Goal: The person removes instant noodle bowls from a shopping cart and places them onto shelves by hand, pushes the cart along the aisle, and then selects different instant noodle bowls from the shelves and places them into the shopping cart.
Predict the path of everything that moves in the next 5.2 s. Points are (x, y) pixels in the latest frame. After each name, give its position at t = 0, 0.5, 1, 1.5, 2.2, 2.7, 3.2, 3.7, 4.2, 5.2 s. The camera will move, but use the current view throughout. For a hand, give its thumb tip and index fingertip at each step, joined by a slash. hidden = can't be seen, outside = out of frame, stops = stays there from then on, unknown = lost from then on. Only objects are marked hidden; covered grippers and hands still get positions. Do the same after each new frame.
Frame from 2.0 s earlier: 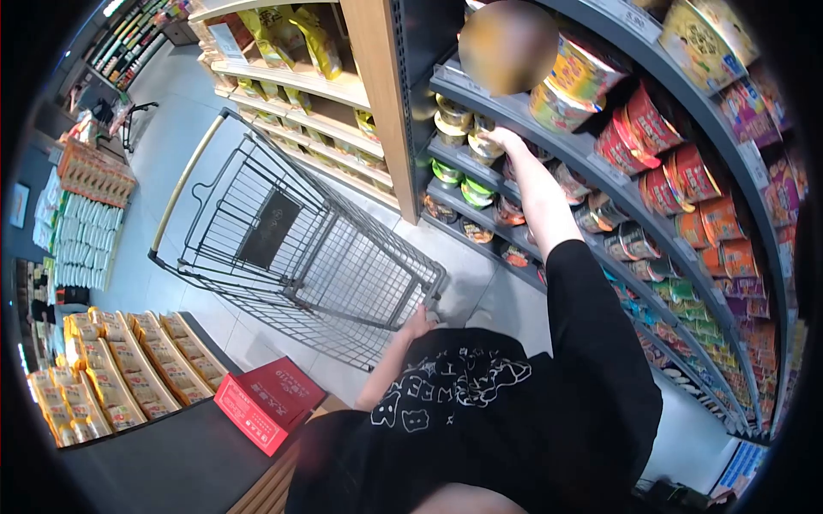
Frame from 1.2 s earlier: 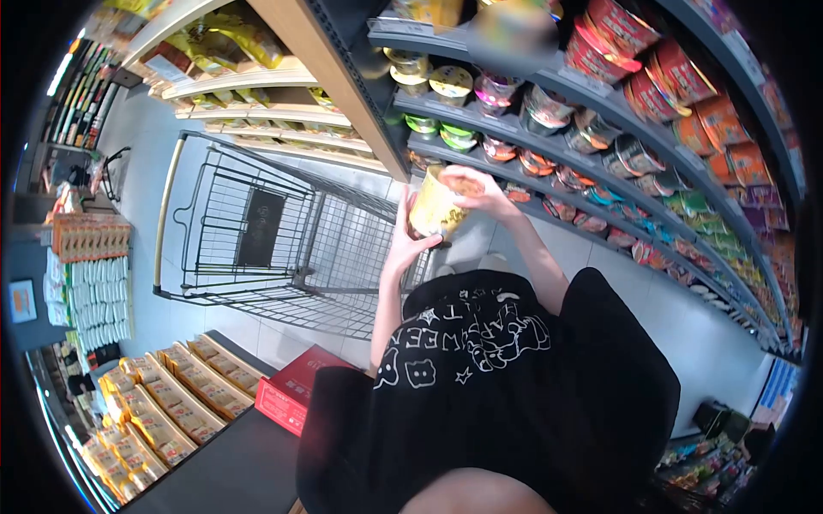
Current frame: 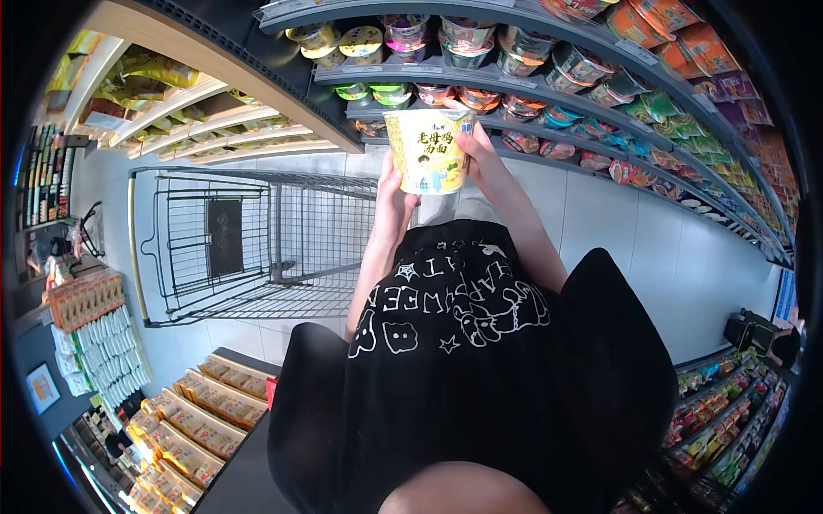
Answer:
small yellow noodle cup: (430, 150) (399, 164) (389, 183) (370, 182) (356, 211) (360, 212) (368, 205) stops
small purple noodle cup: (405, 26) (405, 26) (405, 26) (405, 26) (405, 26) (405, 26) (405, 26) (401, 36) (413, 123) (547, 131)
left hand: (399, 168)/(406, 143) (427, 208)/(365, 148) (404, 235)/(359, 169) (390, 222)/(348, 177) (339, 214)/(345, 211) (351, 217)/(353, 218) (359, 216)/(347, 216) (377, 185)/(380, 171) (407, 151)/(386, 109) (522, 111)/(529, 115)
right hand: (457, 136)/(450, 106) (443, 180)/(416, 115) (443, 156)/(413, 124) (420, 170)/(414, 163) (364, 208)/(361, 185) (389, 247)/(371, 226) (381, 194)/(376, 166) (399, 35)/(413, 22) (443, 113)/(441, 96) (586, 138)/(562, 126)

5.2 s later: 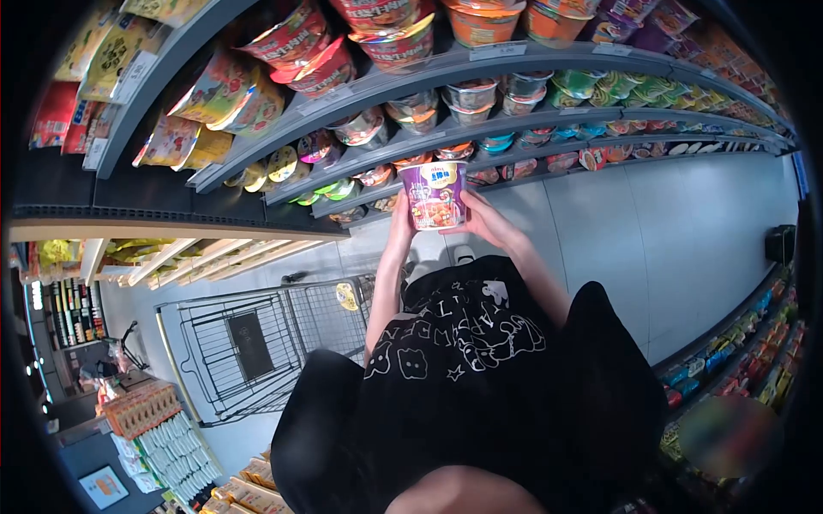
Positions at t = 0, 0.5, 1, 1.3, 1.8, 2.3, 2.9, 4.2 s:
small purple noodle cup: (435, 195) (444, 187) (443, 188) (448, 184) (451, 193) (446, 201) (434, 227) (366, 316)
left hand: (399, 193)/(417, 185) (414, 187)/(419, 173) (414, 188)/(416, 180) (420, 184)/(422, 176) (423, 195)/(429, 188) (406, 202)/(408, 192) (397, 234)/(405, 202) (361, 319)/(360, 319)

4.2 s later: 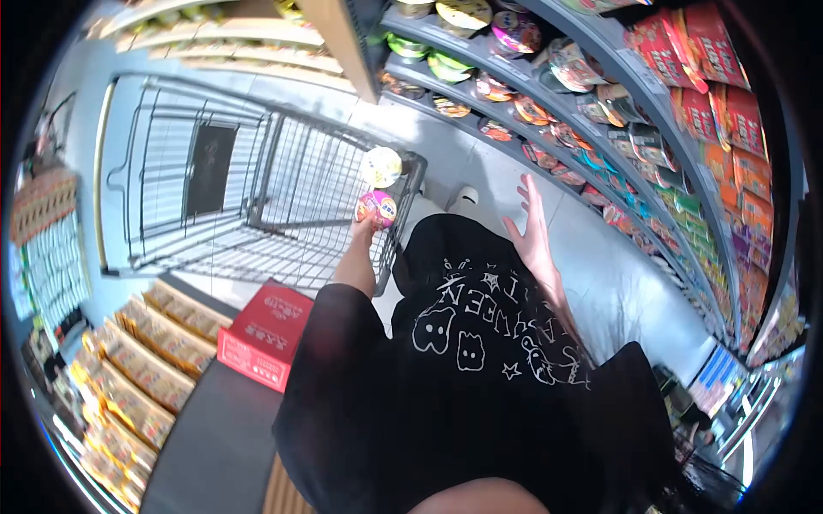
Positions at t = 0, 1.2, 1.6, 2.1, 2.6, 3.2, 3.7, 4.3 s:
metal shopping cart: (255, 186) (262, 177) (280, 195) (314, 208) (357, 218) (387, 248) (444, 295) (541, 358)
small purple noodle cup: (377, 208) (640, 293) stops
left hand: (375, 210)/(368, 207) (426, 189)/(409, 173) (420, 236)/(389, 227) (463, 246)/(425, 225) (489, 269)/(486, 246) (209, 274)/(189, 260) (299, 283)/(271, 256) (460, 340)/(454, 315)
right hand: (509, 220)/(534, 175) (485, 251)/(489, 244) (522, 269)/(525, 261) (534, 278)/(534, 269) (508, 295)/(516, 279) (488, 305)/(483, 300) (514, 320)/(517, 310) (473, 272)/(515, 260)

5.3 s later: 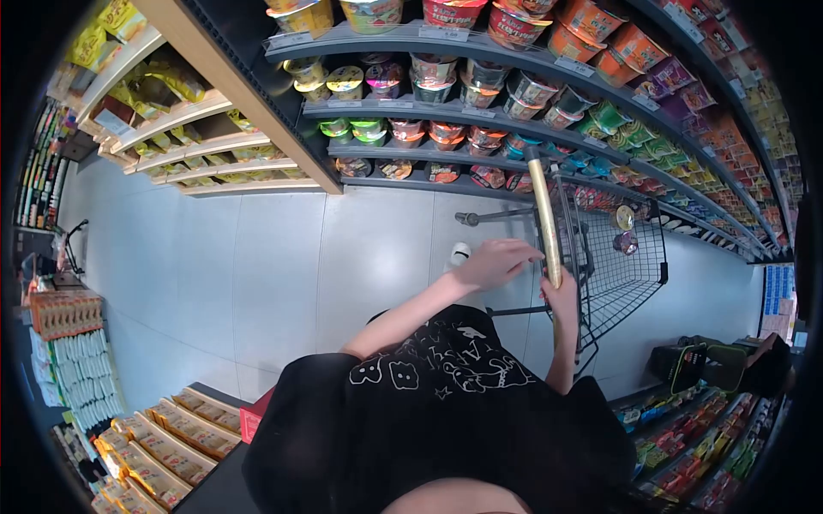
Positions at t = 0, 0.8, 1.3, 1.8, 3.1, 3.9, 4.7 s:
metal shopping cart: (598, 257) (623, 245) (632, 240) stops
noodle bowl with pale orange lid: (433, 67) (433, 67) (433, 67) (438, 72) (385, 91) (428, 82) (430, 81)
noodle bowl with orange lid: (431, 89) (431, 89) (431, 89) (431, 89) (431, 89) (513, 144) (490, 137)
left hand: (521, 262)/(536, 254) (597, 210)/(601, 202) (608, 199)/(612, 196) (481, 79)/(474, 65) (374, 95)/(378, 106) (424, 68)/(428, 74) (457, 115)/(473, 126)
right hand: (543, 279)/(544, 273) (575, 220)/(574, 212) (588, 213)/(590, 203) (592, 203)/(583, 190) (438, 84)/(435, 104) (519, 155)/(505, 170) (527, 139)/(526, 161)

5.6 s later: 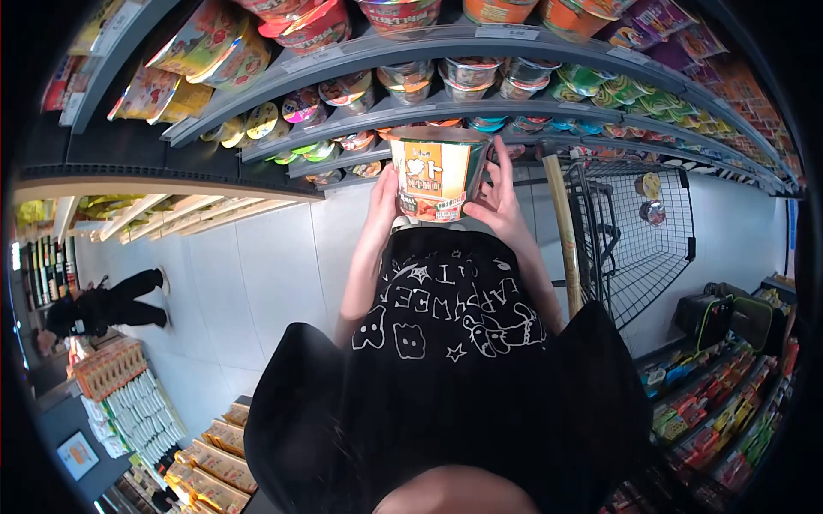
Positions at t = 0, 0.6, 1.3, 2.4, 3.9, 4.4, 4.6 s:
metal shopping cart: (620, 231) (620, 231) (620, 231) (621, 223) (597, 232) (584, 243) (589, 240)
noodle bowl with orange lid: (435, 175) (504, 180) (651, 285) (591, 199) hidden (576, 193) (576, 193)
left hand: (392, 169)/(407, 163) (454, 167)/(457, 146) (629, 296)/(660, 257) (577, 295)/(567, 286) (526, 279)/(521, 273) (511, 285)/(502, 284) (519, 283)/(512, 281)
right hand: (468, 207)/(500, 143) (509, 230)/(562, 172) (654, 314)/(646, 303) (580, 205)/(588, 200) (539, 217)/(557, 221) (520, 224)/(536, 234) (526, 221)/(543, 233)

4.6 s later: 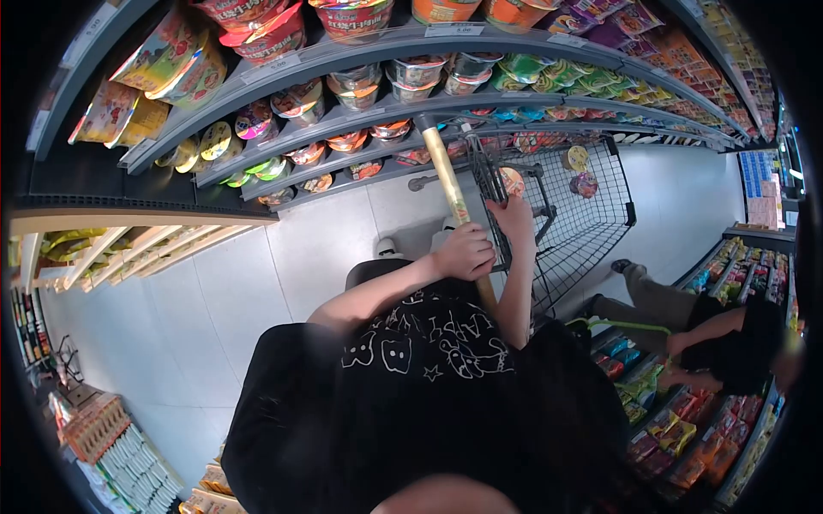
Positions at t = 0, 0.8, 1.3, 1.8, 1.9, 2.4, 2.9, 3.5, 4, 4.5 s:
metal shopping cart: (547, 216) (606, 200) (630, 199) (640, 197) (641, 197) (643, 198) (638, 194) (638, 190) stops
orange and cream noodle bowl: (473, 64) (473, 64) (473, 64) (473, 64) (473, 64) (473, 64) (473, 64) (473, 68) (531, 114) (553, 178)
left hand: (492, 259)/(485, 258) (557, 245)/(555, 243) (597, 254)/(594, 247) (609, 253)/(605, 245) (608, 252)/(605, 244) (607, 250)/(604, 243) (610, 193)/(611, 191) (481, 72)/(477, 53) (525, 135)/(527, 98) (558, 185)/(543, 141)
right hand: (487, 204)/(504, 212) (549, 194)/(560, 203) (589, 199)/(597, 206) (600, 201)/(608, 206) (601, 201)/(608, 206) (602, 200)/(609, 205) (603, 192)/(610, 199) (605, 188)/(612, 193) (622, 171)/(625, 158) (584, 182)/(561, 160)

